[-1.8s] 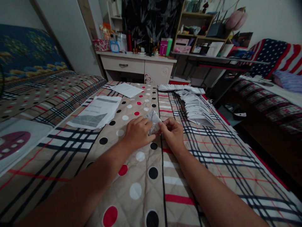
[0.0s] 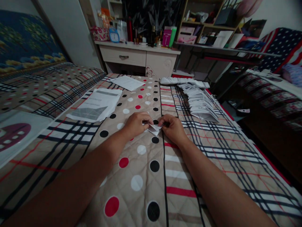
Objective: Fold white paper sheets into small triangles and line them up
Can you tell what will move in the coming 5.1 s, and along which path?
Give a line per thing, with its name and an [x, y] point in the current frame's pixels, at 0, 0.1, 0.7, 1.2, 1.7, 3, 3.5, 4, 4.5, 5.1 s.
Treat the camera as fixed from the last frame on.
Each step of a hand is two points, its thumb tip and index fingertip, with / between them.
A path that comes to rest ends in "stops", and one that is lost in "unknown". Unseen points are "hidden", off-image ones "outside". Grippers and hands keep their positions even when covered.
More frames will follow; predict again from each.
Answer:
small folded printed paper: [154, 129] [154, 130] [154, 131] [154, 132] [155, 131] [154, 122] [155, 121] [156, 122] [159, 116] [155, 121]
left hand: [148, 125]/[153, 126] [148, 125]/[153, 127] [149, 126]/[152, 130] [149, 126]/[152, 131] [154, 129]/[151, 130] [157, 121]/[150, 122] [150, 113]/[151, 118] [149, 112]/[147, 121] [155, 117]/[151, 112] [152, 111]/[149, 122]
right hand: [165, 127]/[159, 126] [165, 127]/[159, 127] [165, 128]/[158, 130] [165, 129]/[158, 131] [160, 129]/[159, 132] [159, 120]/[159, 120] [164, 117]/[162, 117] [165, 116]/[163, 119] [166, 114]/[167, 119] [157, 118]/[160, 125]

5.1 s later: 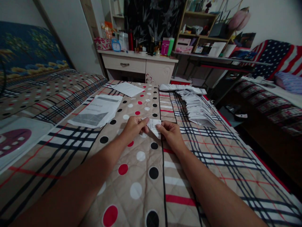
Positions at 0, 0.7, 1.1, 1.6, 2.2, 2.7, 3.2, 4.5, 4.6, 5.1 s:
small folded printed paper: [154, 127] [156, 124] [156, 124] [151, 129] [155, 130] [160, 128] [156, 124] [151, 132] [150, 131] [157, 122]
left hand: [151, 117]/[148, 128] [156, 125]/[156, 115] [154, 124]/[157, 117] [153, 130]/[158, 125] [154, 127]/[156, 127] [161, 142]/[163, 131] [159, 128]/[152, 126] [156, 125]/[153, 124] [156, 124]/[155, 122] [156, 125]/[151, 129]
right hand: [156, 124]/[159, 131] [160, 122]/[159, 127] [160, 123]/[159, 127] [153, 125]/[155, 135] [157, 127]/[157, 131] [160, 127]/[160, 129] [160, 121]/[159, 132] [150, 131]/[155, 137] [152, 128]/[156, 134] [155, 124]/[159, 130]

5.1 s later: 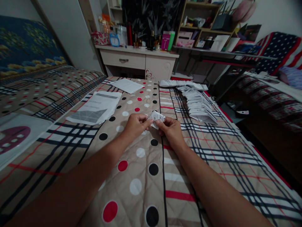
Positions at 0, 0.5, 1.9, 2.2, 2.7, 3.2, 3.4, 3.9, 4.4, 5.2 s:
small folded printed paper: [157, 119] [155, 124] [153, 124] [155, 128] [155, 124] [154, 124] [154, 124] [154, 123] [154, 120] [155, 122]
left hand: [156, 121]/[151, 126] [153, 119]/[150, 128] [152, 118]/[151, 125] [155, 119]/[153, 126] [156, 119]/[157, 120] [153, 122]/[154, 121] [153, 122]/[155, 121] [149, 120]/[150, 120] [143, 119]/[148, 118] [150, 124]/[149, 123]
right hand: [155, 120]/[159, 126] [158, 119]/[157, 125] [153, 122]/[156, 126] [158, 120]/[159, 127] [156, 122]/[156, 123] [158, 122]/[154, 121] [158, 122]/[153, 121] [159, 124]/[154, 122] [167, 120]/[160, 117] [157, 126]/[156, 119]

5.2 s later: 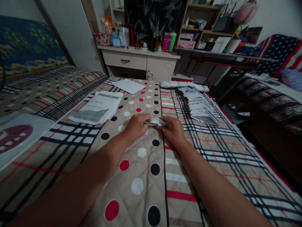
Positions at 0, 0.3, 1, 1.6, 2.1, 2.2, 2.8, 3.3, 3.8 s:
small folded printed paper: [156, 122] [155, 126] [154, 127] [152, 120] [153, 117] [155, 116] [158, 117] [158, 118] [156, 121]
left hand: [152, 124]/[150, 124] [155, 128]/[156, 123] [150, 121]/[150, 125] [145, 111]/[146, 113] [154, 119]/[151, 120] [154, 117]/[152, 120] [151, 109]/[155, 124] [150, 112]/[152, 114] [149, 126]/[156, 114]
right hand: [158, 126]/[158, 119] [157, 126]/[157, 126] [158, 122]/[161, 128] [164, 119]/[163, 122] [164, 117]/[164, 119] [163, 117]/[165, 118] [168, 113]/[160, 127] [159, 119]/[158, 113] [166, 116]/[162, 119]

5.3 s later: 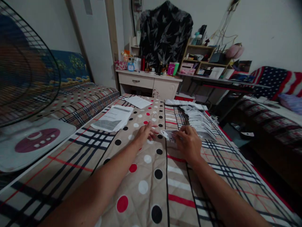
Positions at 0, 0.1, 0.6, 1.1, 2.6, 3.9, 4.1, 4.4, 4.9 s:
small folded printed paper: [170, 135] [182, 136] [204, 136] stops
white sheet with gray graphic: [113, 119] [113, 119] [113, 119] [113, 119] [116, 115] [120, 116] [134, 120] [156, 136] [160, 128]
left hand: [151, 121]/[158, 127] [153, 122]/[159, 129] [156, 123]/[160, 131] [158, 127]/[160, 133] [119, 129]/[117, 121] [119, 120]/[124, 118] [146, 130]/[152, 129] [153, 129]/[158, 128] [149, 135]/[154, 129]
right hand: [176, 134]/[174, 134] [188, 135]/[186, 135] [208, 137]/[207, 139] [205, 140]/[202, 138] [155, 142]/[153, 143] [156, 142]/[154, 140] [159, 142]/[159, 126] [164, 139]/[161, 136] [168, 135]/[168, 133]

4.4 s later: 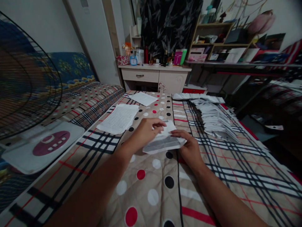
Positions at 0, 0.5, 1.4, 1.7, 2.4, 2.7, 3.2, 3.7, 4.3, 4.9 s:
white sheet with gray graphic: [164, 139] [170, 129] [165, 127] [165, 126] [163, 127] [163, 128] [163, 129] [163, 127] [166, 127] [164, 129]
left hand: [161, 130]/[166, 128] [157, 137]/[162, 130] [152, 131]/[152, 118] [161, 136]/[166, 135] [160, 125]/[160, 117] [155, 122]/[153, 116] [156, 133]/[152, 122] [152, 136]/[157, 126] [154, 126]/[155, 126] [156, 125]/[154, 123]
right hand: [175, 141]/[170, 138] [179, 136]/[178, 134] [179, 134]/[180, 126] [162, 141]/[163, 127] [162, 124]/[168, 117] [172, 124]/[176, 118] [173, 137]/[174, 125] [177, 136]/[171, 130] [181, 127]/[179, 124] [176, 128]/[177, 126]

